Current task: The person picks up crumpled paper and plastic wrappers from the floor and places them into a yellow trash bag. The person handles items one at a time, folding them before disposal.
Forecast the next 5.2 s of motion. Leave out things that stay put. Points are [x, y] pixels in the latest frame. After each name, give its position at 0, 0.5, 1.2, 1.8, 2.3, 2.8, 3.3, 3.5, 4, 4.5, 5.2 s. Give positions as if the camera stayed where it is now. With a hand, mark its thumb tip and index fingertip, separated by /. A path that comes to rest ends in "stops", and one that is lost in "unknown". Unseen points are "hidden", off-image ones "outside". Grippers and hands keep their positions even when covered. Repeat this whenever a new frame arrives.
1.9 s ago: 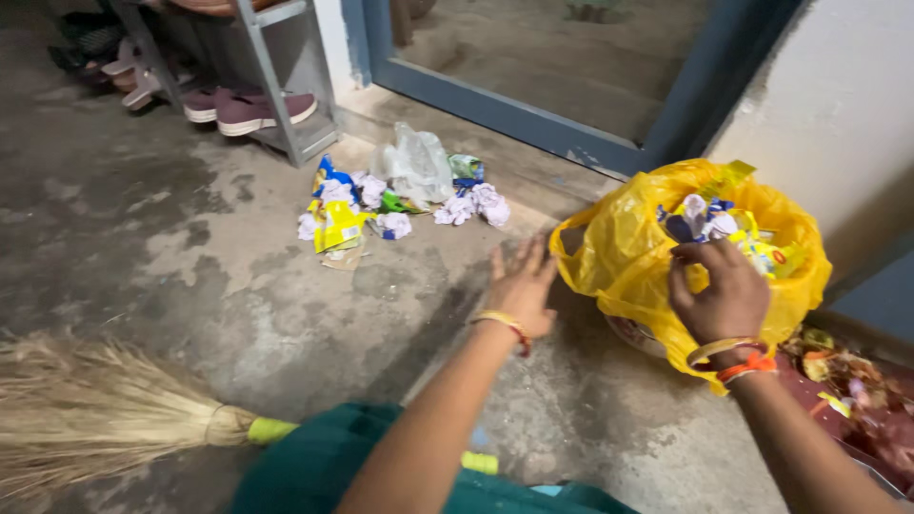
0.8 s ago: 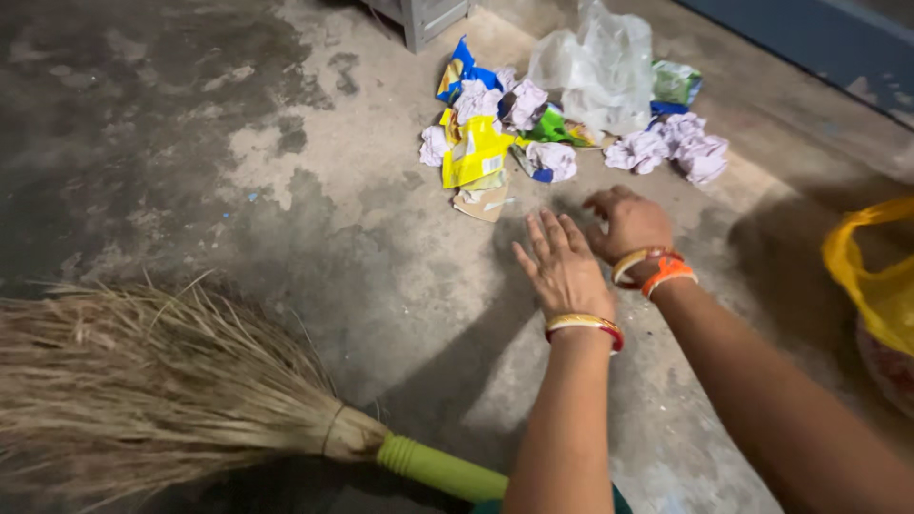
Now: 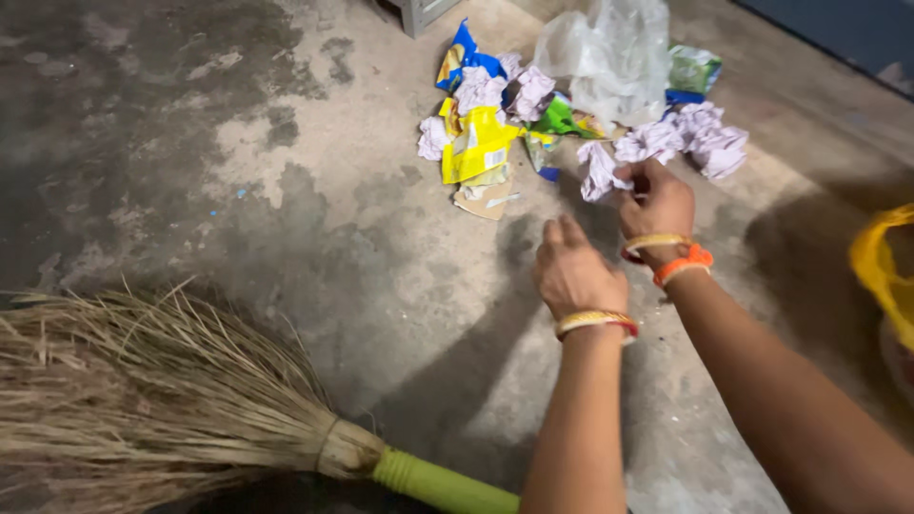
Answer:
crumpled white grid paper: [600, 171] [733, 310] [780, 382] [829, 372] [856, 392] [830, 399] [860, 430] [855, 412] [841, 417] [854, 420] [865, 407]
left hand: [602, 260]/[564, 218] [709, 292]/[698, 297] [723, 321]/[723, 323] [745, 309]/[729, 298] [786, 311]/[752, 307] [809, 339]/[804, 326] [861, 388]/[862, 369] [847, 392]/[832, 362] [831, 379]/[835, 355] [828, 378]/[814, 363] [844, 381]/[860, 360]
right hand: [625, 190]/[624, 178] [794, 316]/[784, 307] [818, 428]/[834, 367] outside/[892, 356] outside [865, 406]/[852, 368] [889, 411]/outside [883, 405]/[893, 379] [862, 428]/[859, 385] [891, 419]/[894, 390] [871, 414]/[889, 377]

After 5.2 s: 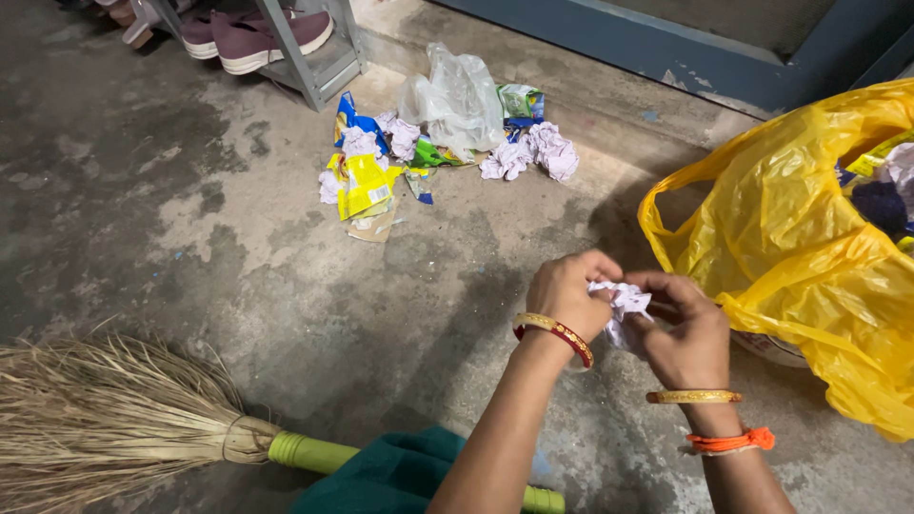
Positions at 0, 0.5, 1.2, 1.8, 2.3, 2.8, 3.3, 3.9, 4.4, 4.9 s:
crumpled white grid paper: [621, 307] [616, 315] [613, 275] [634, 290] [640, 278] [611, 269] [650, 287] [619, 271] [627, 288] [670, 304]
left hand: [611, 293]/[617, 274] [602, 283]/[610, 271] [590, 279]/[586, 265] [626, 299]/[617, 276] [630, 293]/[631, 281] [602, 280]/[595, 273] [641, 293]/[630, 236] [613, 260]/[588, 261] [627, 277]/[618, 256] [659, 309]/[660, 285]
right hand: [633, 313]/[635, 282] [630, 307]/[642, 267] [624, 302]/[648, 278] [642, 296]/[668, 298] [640, 300]/[661, 290] [614, 300]/[630, 296] [666, 294]/[653, 278] [605, 303]/[619, 274] [639, 293]/[652, 277] [675, 295]/[689, 286]

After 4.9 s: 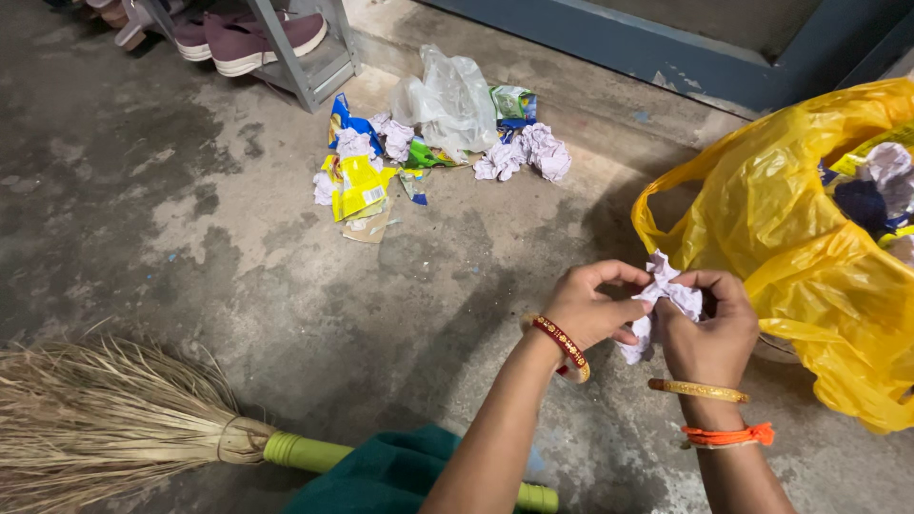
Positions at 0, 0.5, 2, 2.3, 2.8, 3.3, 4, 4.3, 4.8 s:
crumpled white grid paper: [660, 303] [633, 296] [796, 287] [839, 271] [879, 285] [889, 280] outside outside outside
left hand: [649, 307]/[650, 284] [625, 295]/[619, 282] [770, 234]/[752, 225] [796, 254]/[778, 222] [832, 262]/[819, 243] [875, 217]/[899, 212] [910, 191]/outside [831, 164]/[846, 180] outside/[884, 165]
right hand: [665, 293]/[679, 284] [637, 285]/[653, 275] [905, 364]/outside [902, 301]/[872, 254] [895, 327]/outside outside outside outside outside

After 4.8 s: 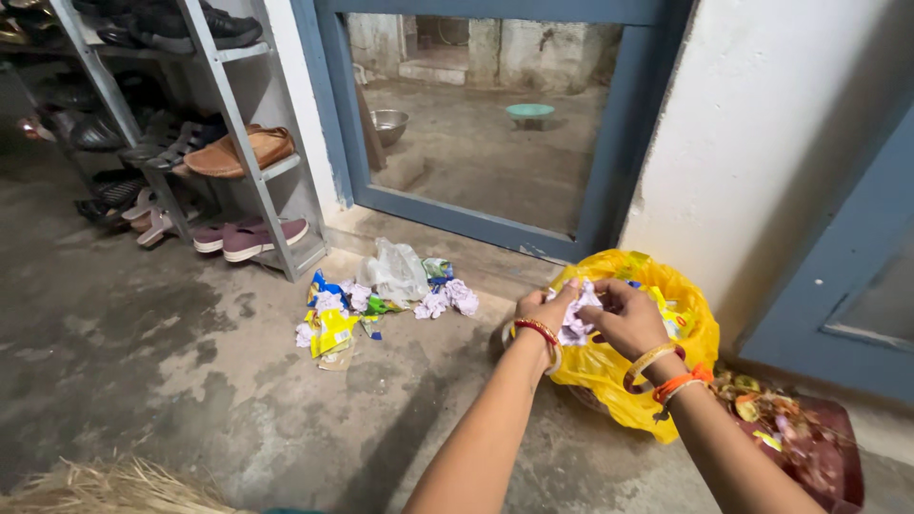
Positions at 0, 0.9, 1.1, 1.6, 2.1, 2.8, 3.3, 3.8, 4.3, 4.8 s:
crumpled white grid paper: [577, 311] [510, 304] [523, 302] [531, 305] [525, 313] [519, 311] [540, 311] [544, 293] [548, 301] [543, 306]
left hand: [574, 282]/[569, 294] [509, 292]/[514, 294] [506, 284]/[512, 293] [520, 307]/[514, 291] [523, 305]/[518, 292] [518, 310]/[514, 296] [537, 287]/[545, 296] [526, 288]/[534, 290] [546, 300]/[543, 297] [531, 300]/[530, 299]
right hand: [581, 309]/[585, 298] [514, 324]/[513, 301] [541, 313]/[531, 295] [546, 295]/[540, 293] [533, 314]/[542, 297] [521, 310]/[523, 283] [555, 302]/[552, 288] [538, 306]/[556, 268] [555, 301]/[558, 279] [538, 302]/[550, 283]

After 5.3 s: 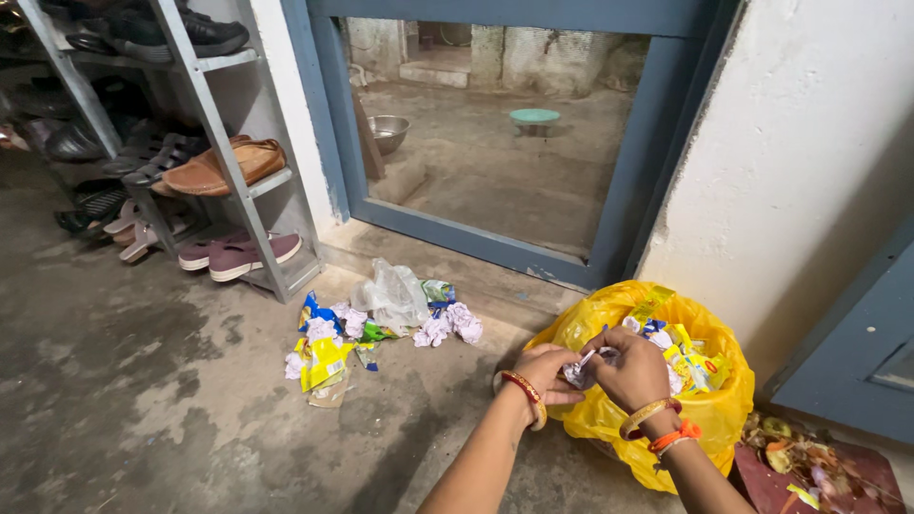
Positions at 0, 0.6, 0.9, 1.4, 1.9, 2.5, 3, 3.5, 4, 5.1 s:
crumpled white grid paper: [580, 370] [595, 363] [569, 370] [590, 379] [600, 372] [609, 362] [646, 359] [644, 351] [655, 352] [642, 370]
left hand: [575, 354]/[575, 356] [585, 369]/[580, 360] [573, 362]/[561, 356] [593, 363]/[582, 365] [599, 361]/[595, 356] [616, 348]/[616, 347] [648, 346]/[638, 347] [649, 346]/[641, 335] [649, 348]/[642, 340] [526, 368]/[530, 364]
right hand: [593, 359]/[588, 352] [594, 359]/[598, 332] [581, 364]/[583, 352] [609, 371]/[608, 363] [611, 365]/[602, 349] [618, 358]/[624, 321] [668, 357]/[659, 336] [665, 355]/[662, 337] [671, 356]/[679, 346] [621, 361]/[620, 355]

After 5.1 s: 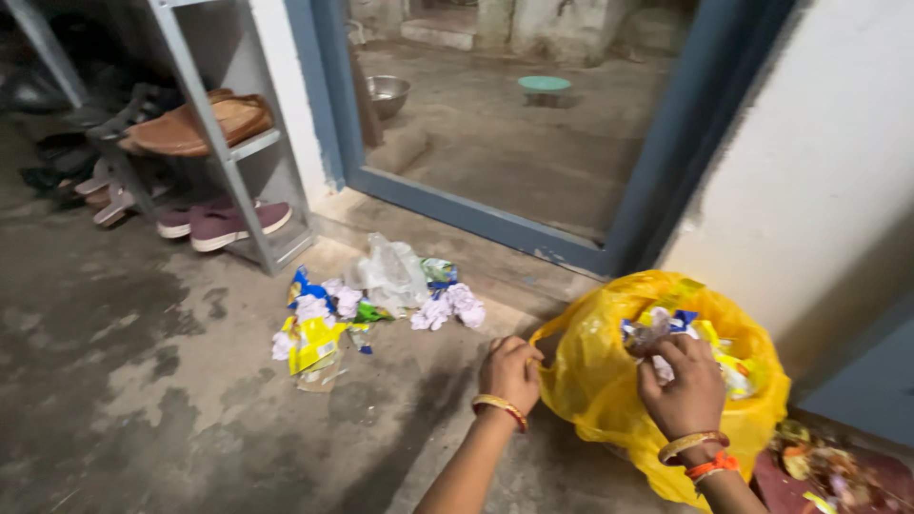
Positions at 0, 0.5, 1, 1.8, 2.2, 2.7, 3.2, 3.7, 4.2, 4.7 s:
crumpled white grid paper: [663, 367] [684, 374] stops
crumpled white paper: [471, 311] [471, 311] [470, 306] [464, 383] [516, 393] [528, 396] [551, 410] [538, 396] [559, 404] [558, 420]
left hand: [533, 362]/[538, 358] [409, 382]/[411, 376] [416, 372]/[415, 363] [462, 374]/[457, 357] [489, 393]/[484, 387] [484, 383]/[453, 368] [526, 374]/[533, 369] [509, 388]/[509, 363] [534, 388]/[545, 390] [534, 400]/[527, 382]
right hand: [644, 361]/[643, 354] [479, 378]/[476, 370] [457, 331]/[464, 292] [466, 388]/[472, 364] [527, 381]/[529, 372] [573, 394]/[575, 380] [541, 412]/[548, 401] [570, 402]/[578, 387] [587, 398]/[579, 382] [580, 435]/[583, 405]

